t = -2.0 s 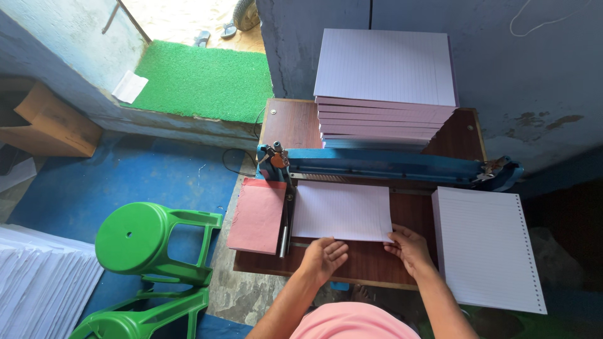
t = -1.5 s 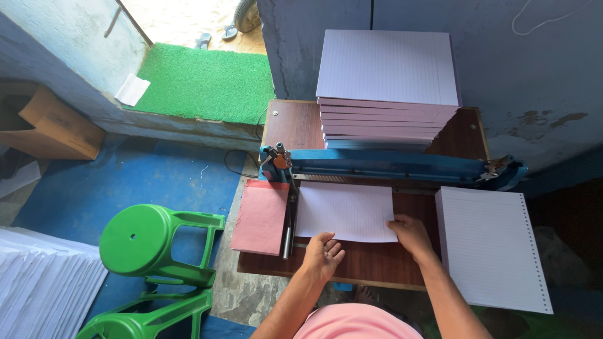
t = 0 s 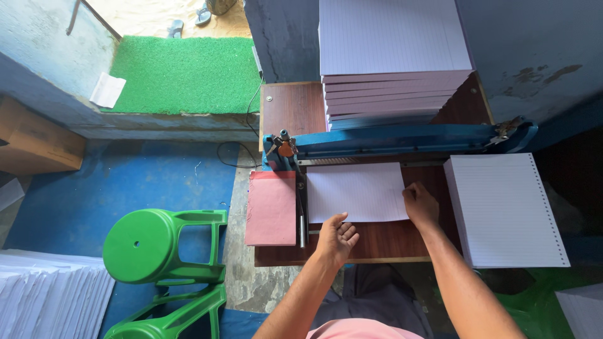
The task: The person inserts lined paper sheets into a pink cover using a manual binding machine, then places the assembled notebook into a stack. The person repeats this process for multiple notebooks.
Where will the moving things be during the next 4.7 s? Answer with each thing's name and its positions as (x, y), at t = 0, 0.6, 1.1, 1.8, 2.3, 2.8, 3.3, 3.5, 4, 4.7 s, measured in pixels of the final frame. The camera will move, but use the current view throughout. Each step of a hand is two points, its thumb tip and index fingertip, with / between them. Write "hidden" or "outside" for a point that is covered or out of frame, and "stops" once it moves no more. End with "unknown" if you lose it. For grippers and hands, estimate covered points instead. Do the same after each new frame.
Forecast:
bunch of lined paper sheets: (356, 192) (358, 192) (358, 192) (358, 193) (363, 196) (381, 187) (407, 185) (437, 200) (491, 214) (496, 215)
left hand: (344, 215)/(341, 219) (342, 214)/(343, 219) (343, 213)/(343, 218) (359, 229)/(361, 224) (351, 232)/(363, 214) (354, 201)/(365, 189) (366, 180)/(367, 173) (399, 196)/(393, 192) (455, 212)/(444, 205) (457, 213)/(450, 210)
right hand: (405, 189)/(404, 192) (404, 188)/(405, 190) (403, 186)/(404, 189) (400, 195)/(401, 192) (410, 206)/(411, 205) (403, 194)/(404, 178) (443, 185)/(439, 178) (473, 193)/(471, 186) (522, 201)/(525, 192) (522, 204)/(525, 198)

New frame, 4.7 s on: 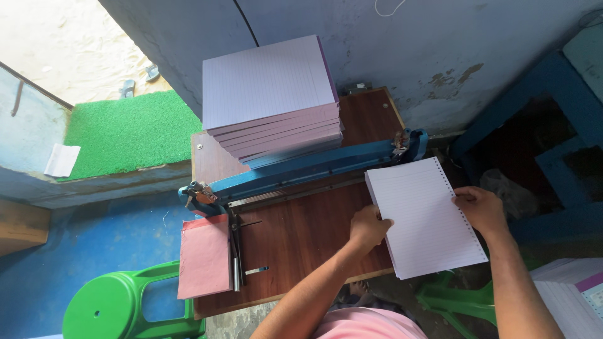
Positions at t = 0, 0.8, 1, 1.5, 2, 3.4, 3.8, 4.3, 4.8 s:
bunch of lined paper sheets: (425, 217) (423, 215) (423, 214) (424, 215) (400, 224) stops
lined sheets with purple-edged back cover: (267, 82) (267, 82) (267, 82) (267, 82) (267, 82) (266, 80) (263, 80) (261, 72) (257, 67)
left hand: (392, 222)/(387, 219) (390, 221)/(371, 214) (400, 220)/(391, 218) (413, 217)/(392, 217) (371, 201)/(357, 195) (209, 121)/(210, 108) (222, 101)/(216, 84) (215, 85)/(213, 77) (198, 74)/(195, 65)
right hand: (455, 200)/(457, 192) (458, 196)/(459, 192) (456, 182)/(453, 190) (449, 182)/(450, 189) (438, 156)/(454, 143) (318, 114)/(325, 96) (317, 115)/(324, 97) (327, 101)/(328, 86) (343, 48)/(344, 42)

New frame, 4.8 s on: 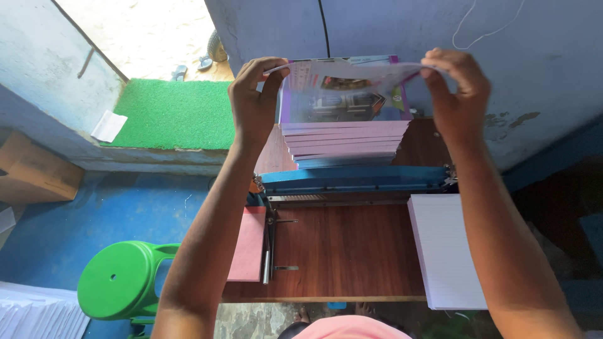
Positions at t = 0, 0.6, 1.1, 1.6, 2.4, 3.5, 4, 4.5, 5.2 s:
lined sheets with purple-edged back cover: (353, 73) (352, 190) (342, 218) (343, 216) (343, 214) (346, 214) (342, 237) (339, 227) (327, 227)
left hand: (284, 70)/(284, 62) (295, 194)/(295, 189) (296, 222)/(295, 216) (292, 217)/(294, 207) (292, 216)/(297, 212) (289, 223)/(293, 215) (293, 264)/(300, 255) (290, 258)/(293, 228) (319, 256)/(321, 256)
right hand: (427, 71)/(429, 66) (413, 183)/(413, 177) (389, 217)/(388, 207) (391, 214)/(386, 208) (391, 213)/(386, 206) (409, 211)/(402, 211) (395, 248)/(393, 246) (385, 240)/(384, 233) (373, 239)/(371, 233)

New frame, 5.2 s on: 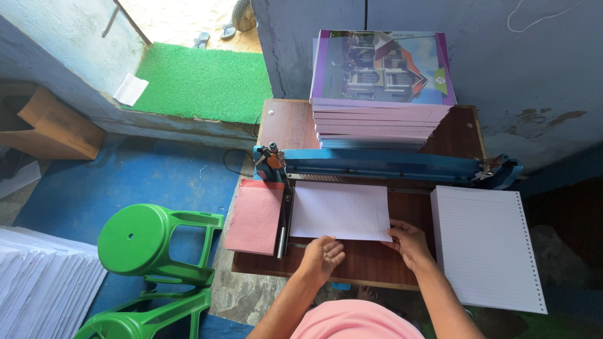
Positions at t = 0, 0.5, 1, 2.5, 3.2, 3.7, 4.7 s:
lined sheets with purple-edged back cover: (340, 211) (340, 211) (341, 212) (342, 212) (341, 211) (341, 213) (365, 205)
left hand: (331, 239)/(332, 239) (317, 231)/(311, 233) (316, 234)/(313, 234) (316, 236)/(315, 236) (316, 237)/(314, 235) (317, 250)/(321, 241) (336, 222)/(347, 208)
right hand: (387, 228)/(385, 222) (384, 225)/(386, 217) (376, 225)/(389, 217) (375, 226)/(392, 213) (379, 222)/(392, 212) (385, 224)/(387, 213) (398, 223)/(396, 212)

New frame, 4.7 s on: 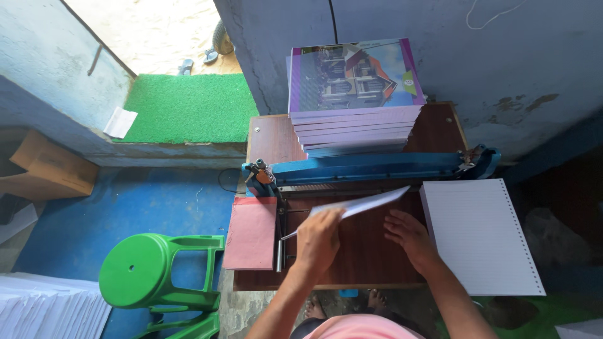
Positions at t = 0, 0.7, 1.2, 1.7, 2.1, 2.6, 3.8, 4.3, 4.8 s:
lined sheets with purple-edged back cover: (356, 207) (383, 218) (457, 240) (471, 238) (473, 239) stops
left hand: (332, 228)/(341, 212) (350, 217)/(353, 214) (421, 238)/(408, 235) (440, 234)/(427, 230) (440, 235)/(423, 226) (436, 234)/(416, 221) (390, 186)/(386, 178) (323, 134)/(297, 102) (306, 114)/(285, 93)
right hand: (393, 222)/(391, 211) (422, 217)/(419, 207) (490, 236)/(493, 226) (504, 234)/(509, 222) (506, 233)/(512, 224) (504, 227)/(513, 224) (499, 151)/(505, 142) (405, 115)/(420, 85) (400, 119)/(410, 94)

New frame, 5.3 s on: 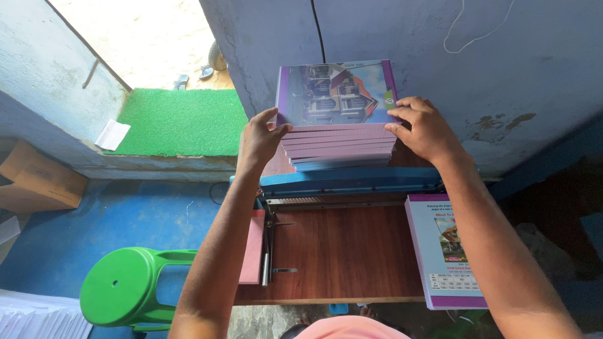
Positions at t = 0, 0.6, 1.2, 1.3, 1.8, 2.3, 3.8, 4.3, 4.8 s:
lined sheets with house-picture front cover: (336, 93) (336, 93) (336, 92) (336, 93) (336, 92) (336, 90) (357, 99) (345, 197) (343, 225)
left hand: (291, 127)/(274, 108) (291, 127)/(282, 115) (291, 126)/(277, 109) (291, 126)/(277, 110) (303, 126)/(285, 95) (341, 112)/(345, 105) (276, 103)/(272, 96) (289, 201)/(289, 195) (293, 231)/(290, 217)
right hand: (387, 128)/(390, 112) (385, 124)/(386, 118) (384, 119)/(383, 116) (385, 119)/(384, 115) (388, 107)/(389, 108) (386, 100)/(390, 100) (426, 98)/(426, 92) (400, 197)/(399, 194) (389, 227)/(389, 206)

